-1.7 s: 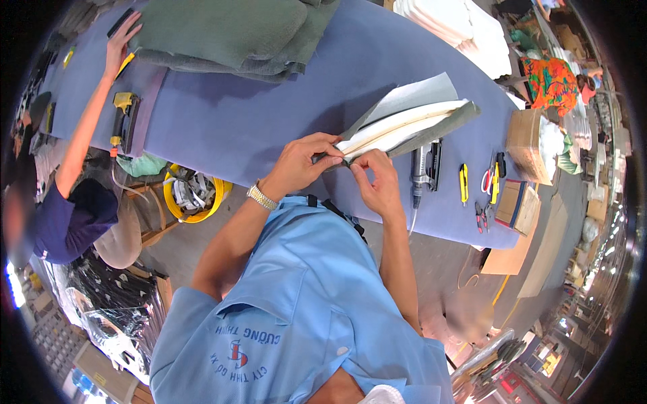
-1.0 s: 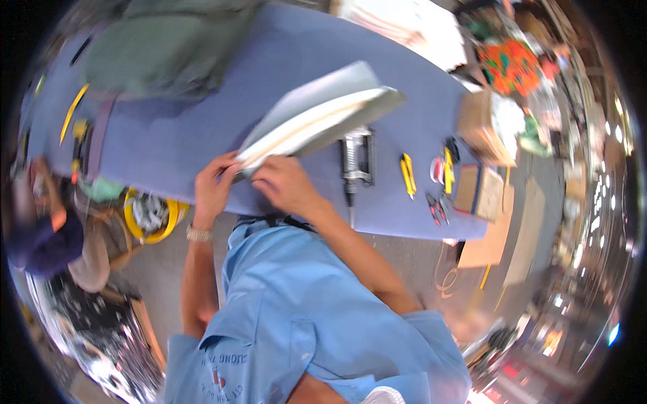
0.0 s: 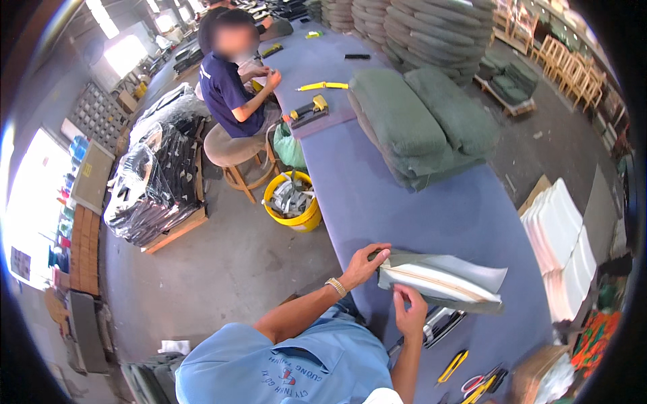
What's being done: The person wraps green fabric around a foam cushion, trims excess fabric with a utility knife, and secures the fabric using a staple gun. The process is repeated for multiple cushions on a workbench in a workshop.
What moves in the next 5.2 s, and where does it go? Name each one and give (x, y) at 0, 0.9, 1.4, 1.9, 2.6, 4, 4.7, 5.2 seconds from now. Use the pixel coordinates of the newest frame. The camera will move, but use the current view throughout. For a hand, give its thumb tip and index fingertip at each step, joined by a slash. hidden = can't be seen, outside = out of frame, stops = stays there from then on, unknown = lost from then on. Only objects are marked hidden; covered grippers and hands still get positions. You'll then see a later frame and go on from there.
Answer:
foam cushion with green fabric cover: (440, 281) (448, 252) (425, 256) (419, 284) (422, 258) (414, 265) (406, 264) (410, 247)
yellow utility knife: (453, 367) (453, 367) (460, 357) (482, 330) (460, 377) (455, 320) (478, 280) (454, 162)
left hand: (388, 251)/(387, 245) (471, 218)/(442, 211) (417, 208)/(401, 217) (442, 254)/(414, 249) (453, 166)/(448, 184) (439, 194)/(434, 179) (434, 209)/(430, 185) (425, 216)/(431, 199)
right hand: (397, 294)/(398, 288) (442, 370)/(450, 370) (449, 358)/(452, 356) (482, 309)/(482, 305) (466, 360)/(462, 358) (473, 302)/(467, 294) (464, 300)/(471, 300) (476, 214)/(485, 210)

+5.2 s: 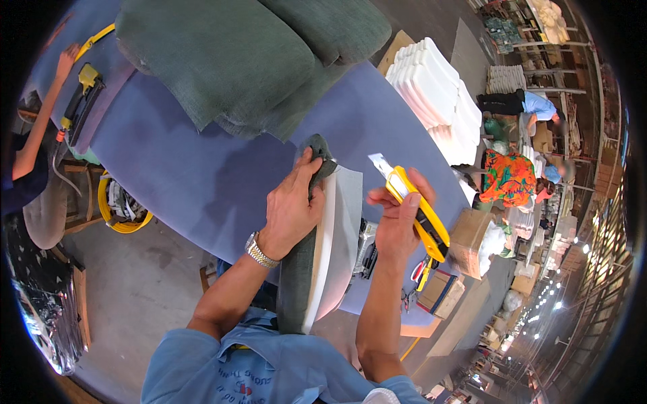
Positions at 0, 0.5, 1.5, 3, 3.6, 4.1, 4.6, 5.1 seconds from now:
foam cushion with green fabric cover: (317, 244) (314, 235) (311, 229) (322, 231) (307, 240) (284, 242) (332, 203) (357, 227)
yellow utility knife: (417, 212) (370, 191) (355, 202) (364, 248) (340, 296) (394, 234) (439, 208) (374, 266)
left hand: (313, 186)/(313, 158) (310, 187)/(317, 175) (318, 182)/(312, 177) (327, 144)/(335, 149) (283, 127)/(294, 151) (162, 245)/(182, 244) (245, 253)/(255, 239) (282, 278)/(295, 259)
right hand: (406, 192)/(411, 174) (339, 171)/(346, 157) (332, 180)/(340, 163) (352, 230)/(365, 215) (334, 289)/(339, 281) (399, 228)/(388, 212) (449, 198)/(444, 182) (350, 279)/(344, 264)

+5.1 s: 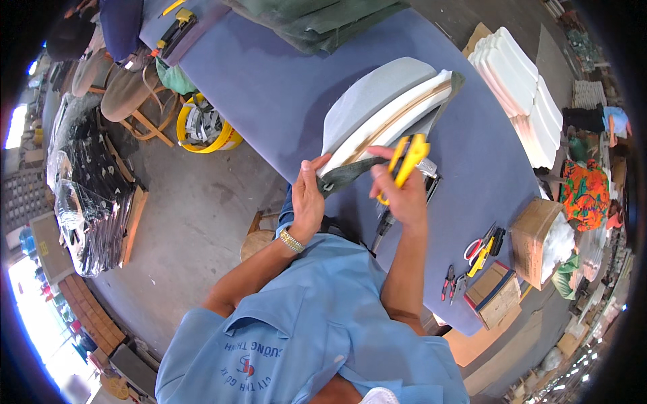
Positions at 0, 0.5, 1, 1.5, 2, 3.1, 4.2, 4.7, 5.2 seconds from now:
foam cushion with green fabric cover: (389, 119) (373, 113) (381, 125) (381, 123) (381, 126) (372, 123) (381, 129) stops
yellow utility knife: (404, 165) (340, 185) (354, 183) (358, 185) (354, 194) (339, 170) (353, 177) (365, 176) (373, 175)
left hand: (304, 161)/(328, 159) (299, 152)/(315, 142) (318, 189)/(322, 174) (319, 183)/(320, 179) (323, 179)/(322, 179) (320, 174)/(318, 174) (325, 184)/(323, 184) (327, 190)/(324, 189) (324, 191)/(321, 193)
right hand: (373, 171)/(370, 155) (326, 187)/(331, 171) (339, 175)/(338, 176) (333, 186)/(337, 188) (335, 198)/(338, 193) (344, 157)/(352, 153) (346, 163)/(350, 170) (352, 167)/(354, 171) (358, 164)/(359, 169)

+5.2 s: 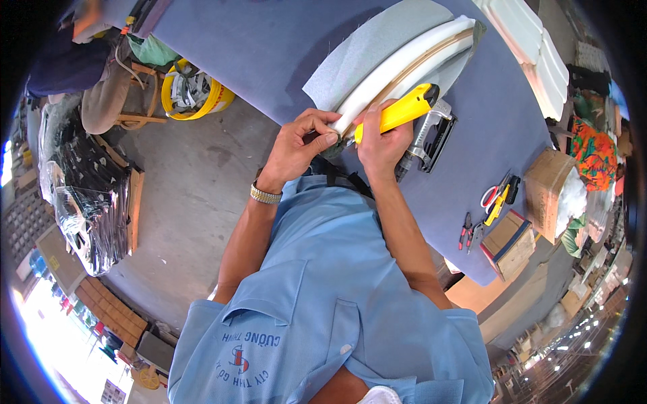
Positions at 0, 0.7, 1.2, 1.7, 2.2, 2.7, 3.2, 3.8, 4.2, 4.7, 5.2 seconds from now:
foam cushion with green fabric cover: (396, 69) (398, 62) (398, 63) (395, 58) (386, 62) (396, 72) (385, 62) (377, 48) (399, 46) (444, 61) (441, 55)
yellow utility knife: (397, 113) (396, 109) (393, 111) (387, 102) (486, 132) (466, 170) stops
left hand: (334, 137)/(331, 141) (323, 123)/(322, 126) (325, 125)/(324, 127) (323, 140)/(321, 119) (327, 145)/(311, 115) (345, 151)/(328, 116) (338, 143)/(318, 109) (332, 124)/(310, 93) (273, 40)/outside outside (419, 4)/(437, 7)
right hand: (371, 104)/(372, 110) (363, 99)/(366, 107) (361, 103)/(362, 112) (356, 94)/(358, 102) (462, 121)/(463, 127) (470, 139)/(474, 132) (355, 145)/(340, 123) (356, 110)/(358, 86) (356, 99)/(383, 43) (483, 15)/(470, 26) (490, 15)/(473, 25)

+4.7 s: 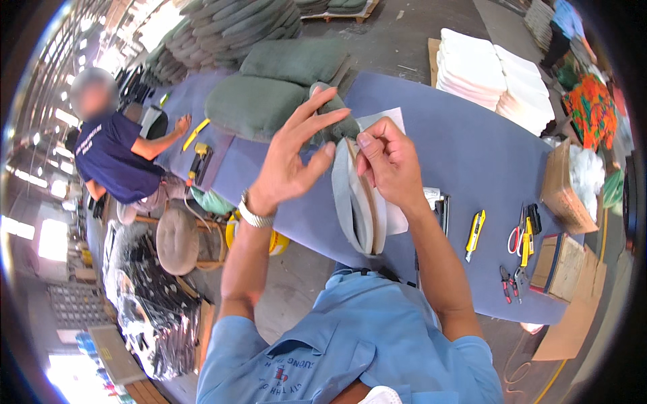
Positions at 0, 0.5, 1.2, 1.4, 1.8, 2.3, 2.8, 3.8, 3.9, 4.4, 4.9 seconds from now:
foam cushion with green fabric cover: (356, 177) (360, 172) (352, 186) (356, 187) (363, 173) (352, 182) (358, 186) (339, 182) (338, 184) (311, 204) (348, 224)
yellow utility knife: (475, 232) (475, 232) (475, 232) (475, 232) (475, 232) (475, 232) (475, 232) (475, 232) (478, 234) (483, 212) (333, 147)
left hand: (332, 150)/(340, 109) (338, 150)/(343, 147) (342, 156)/(329, 160) (348, 164)/(337, 163) (368, 181)/(352, 161) (341, 173)/(349, 154) (343, 181)/(357, 168) (332, 168)/(325, 161) (329, 179)/(321, 173) (304, 196)/(304, 191) (350, 262)/(337, 194)
right hand: (360, 136)/(362, 146) (368, 129)/(368, 141) (358, 134)/(358, 147) (363, 132)/(361, 145) (380, 129)/(380, 142) (369, 136)/(367, 148) (373, 131)/(375, 146) (483, 236)/(493, 234) (479, 238)/(490, 235) (490, 200)/(494, 200) (412, 122)/(423, 107)

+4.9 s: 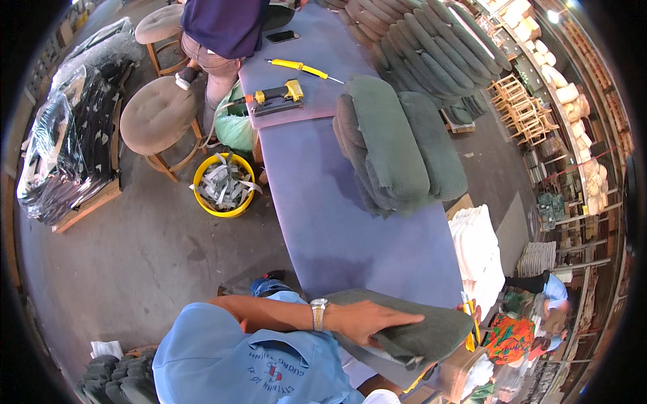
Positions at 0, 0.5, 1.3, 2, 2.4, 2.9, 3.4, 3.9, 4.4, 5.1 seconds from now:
foam cushion with green fabric cover: (404, 333) (392, 338) (363, 291) (371, 307) (362, 310) (374, 311) (364, 303) stops
yellow utility knife: (471, 317) (464, 342) (441, 325) (474, 323) (439, 327) (444, 340) (407, 333) (402, 332) stops
left hand: (373, 349)/(421, 316) (355, 365)/(405, 353) (363, 293)/(401, 271) (380, 313)/(394, 309) (382, 311)/(390, 309) (386, 303)/(388, 301) (389, 294)/(388, 294) stops
right hand: (473, 309)/(479, 303) (465, 303)/(471, 299) (407, 314)/(406, 314) (408, 331)/(418, 326) (392, 314)/(389, 316) (410, 320)/(405, 323) (382, 313)/(376, 314) stops

